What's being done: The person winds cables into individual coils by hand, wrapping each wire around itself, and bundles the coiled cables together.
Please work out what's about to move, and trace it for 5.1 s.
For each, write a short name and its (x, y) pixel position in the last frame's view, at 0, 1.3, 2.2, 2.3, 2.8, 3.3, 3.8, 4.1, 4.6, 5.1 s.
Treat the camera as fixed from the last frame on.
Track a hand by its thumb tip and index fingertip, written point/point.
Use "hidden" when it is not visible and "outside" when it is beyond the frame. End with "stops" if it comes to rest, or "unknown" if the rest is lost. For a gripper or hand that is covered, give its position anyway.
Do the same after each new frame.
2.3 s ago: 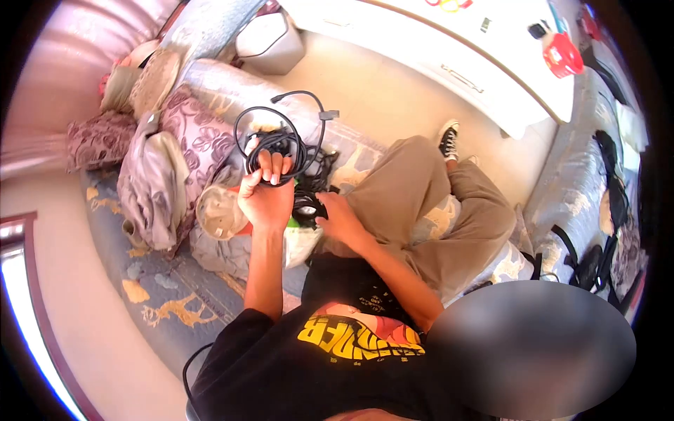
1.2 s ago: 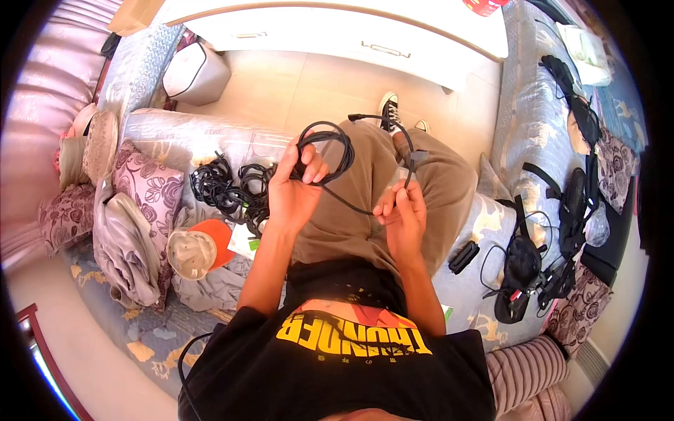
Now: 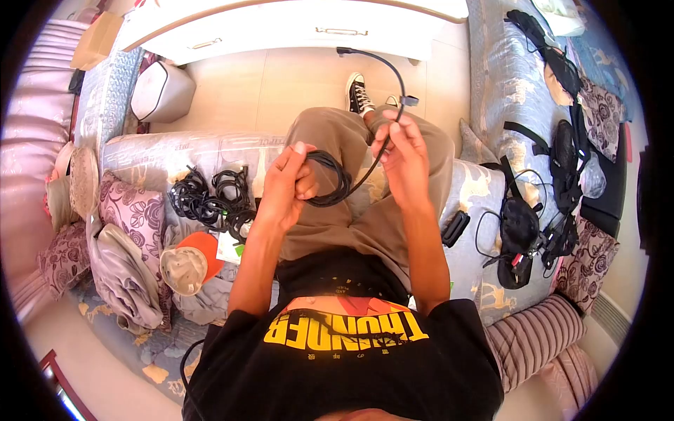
black cable with grey tag: (324, 178) (360, 185) (362, 190) (361, 189) (362, 184) (362, 183) (351, 186) (347, 185) (345, 188) (352, 191)
left hand: (301, 145)/(311, 148) (325, 180)/(317, 164) (317, 175)/(332, 164) (320, 173)/(336, 164) (339, 184)/(354, 177) (349, 185)/(352, 186) (347, 176)/(350, 188) (334, 169)/(349, 180) (338, 175)/(347, 183) (352, 184)/(351, 187)
right hand: (397, 126)/(386, 115) (372, 158)/(365, 143) (372, 164)/(363, 152) (372, 164)/(363, 150) (378, 159)/(369, 145) (376, 159)/(370, 144) (360, 167)/(351, 162) (357, 167)/(349, 162) (359, 172)/(354, 163) (368, 176)/(361, 168)

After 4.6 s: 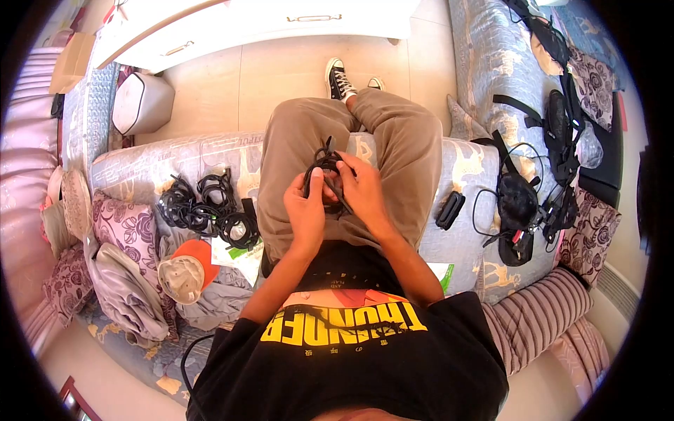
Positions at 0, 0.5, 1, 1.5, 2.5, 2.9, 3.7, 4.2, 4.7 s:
black cable with grey tag: (327, 182) (335, 184) (338, 186) (341, 187) (347, 194) (354, 195) (365, 185) (357, 180) (355, 178)
left hand: (318, 169)/(328, 176) (334, 176)/(334, 179) (342, 183)/(336, 179) (338, 188)/(341, 182) (351, 207)/(353, 196) (356, 203)/(348, 200) (311, 180)/(311, 183) (335, 196)/(333, 187) (344, 188)/(338, 171)
right hand: (340, 163)/(335, 154) (350, 166)/(343, 158) (352, 166)/(346, 159) (358, 164)/(351, 157) (356, 172)/(346, 169) (368, 174)/(358, 167) (378, 172)/(376, 159) (368, 169)/(368, 151) (365, 168)/(365, 147)

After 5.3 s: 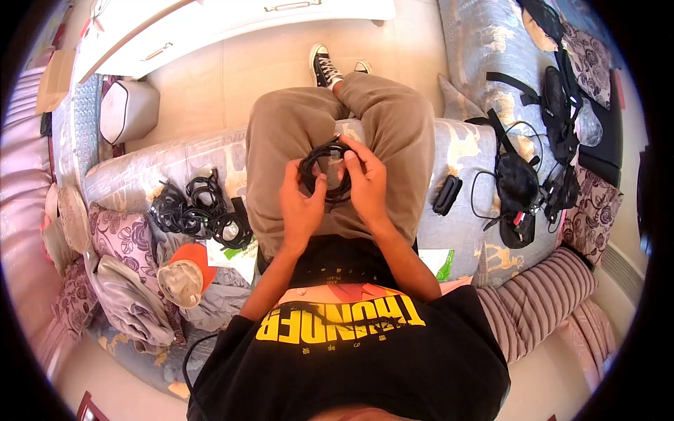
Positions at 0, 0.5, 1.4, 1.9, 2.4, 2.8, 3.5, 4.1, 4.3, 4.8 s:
black cable with grey tag: (327, 173) (340, 181) (320, 188) (269, 223) (241, 244) (272, 229) (272, 244) (283, 242) (287, 240) (277, 245)
coiled black cable: (232, 230) (232, 230) (232, 230) (227, 232) (227, 242) (271, 224) (280, 241) (289, 239) (293, 238) (282, 243)
coiled black cable: hidden hidden (179, 237) (179, 237) (179, 237) (191, 239) (220, 270) (239, 271) (245, 268) (229, 277)
coiled black cable: hidden hidden hidden (178, 235) (178, 235) (178, 235) (178, 235) (200, 221) (200, 223) (177, 243)
left hand: (321, 175)/(314, 165) (322, 190)/(328, 192) (298, 205)/(305, 194) (224, 242)/(207, 241) (221, 248)/(213, 247) (209, 240)/(209, 239) (251, 250)/(243, 248) (203, 232)/(197, 240) (203, 234)/(197, 243) (175, 245)/(167, 245)
right hand: (347, 154)/(339, 139) (347, 152)/(339, 143) (323, 178)/(314, 157) (270, 224)/(253, 217) (241, 245)/(235, 232) (273, 230)/(260, 209) (249, 240)/(257, 235) (263, 231)/(260, 222) (266, 233)/(256, 221) (253, 247)/(247, 237)

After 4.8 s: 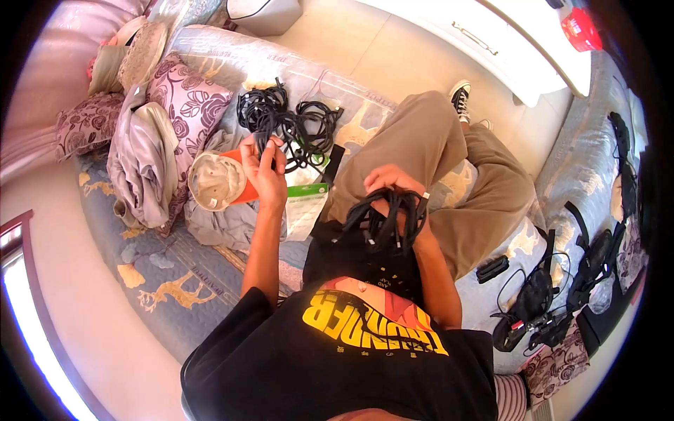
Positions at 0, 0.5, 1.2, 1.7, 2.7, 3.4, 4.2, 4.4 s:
black cable with grey tag: (398, 217) (378, 212) (408, 213) (378, 215) (392, 205) (403, 214) (409, 217) (410, 217)
coiled black cable: (276, 142) (363, 207) (382, 203) hidden hidden hidden hidden hidden
coiled black cable: (313, 133) (313, 133) (317, 133) (359, 195) (382, 197) hidden hidden hidden
coiled black cable: (317, 118) (317, 118) (317, 118) (317, 118) (361, 147) (385, 196) (383, 199) hidden
left hand: (270, 142)/(261, 136) (361, 192)/(365, 177) (308, 128)/(302, 119) (353, 201)/(358, 181) (359, 152)/(366, 142) (383, 183)/(385, 177) (274, 137)/(260, 126) (257, 119)/(241, 109)
right hand: (373, 202)/(373, 190) (372, 206)/(375, 175) (406, 208)/(407, 189) (374, 203)/(377, 188) (388, 190)/(402, 140) (397, 203)/(395, 170) (422, 196)/(420, 174) (421, 196)/(420, 175)

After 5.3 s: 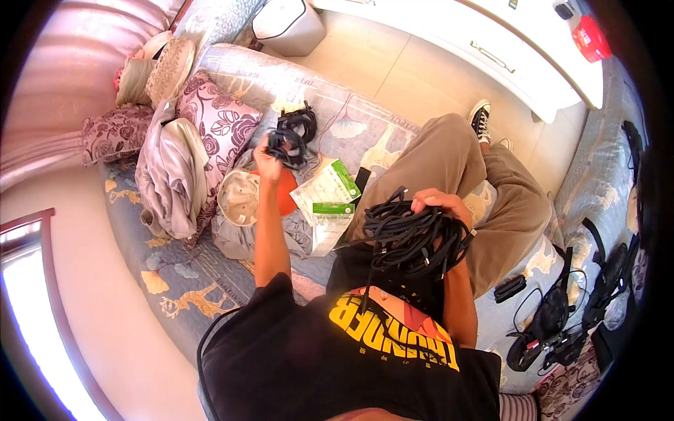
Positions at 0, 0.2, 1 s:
bunch of coiled black cables: (292, 139) (302, 142) (306, 135)
left hand: (285, 143)/(282, 138) (295, 141)/(293, 133) (295, 133)/(296, 122)

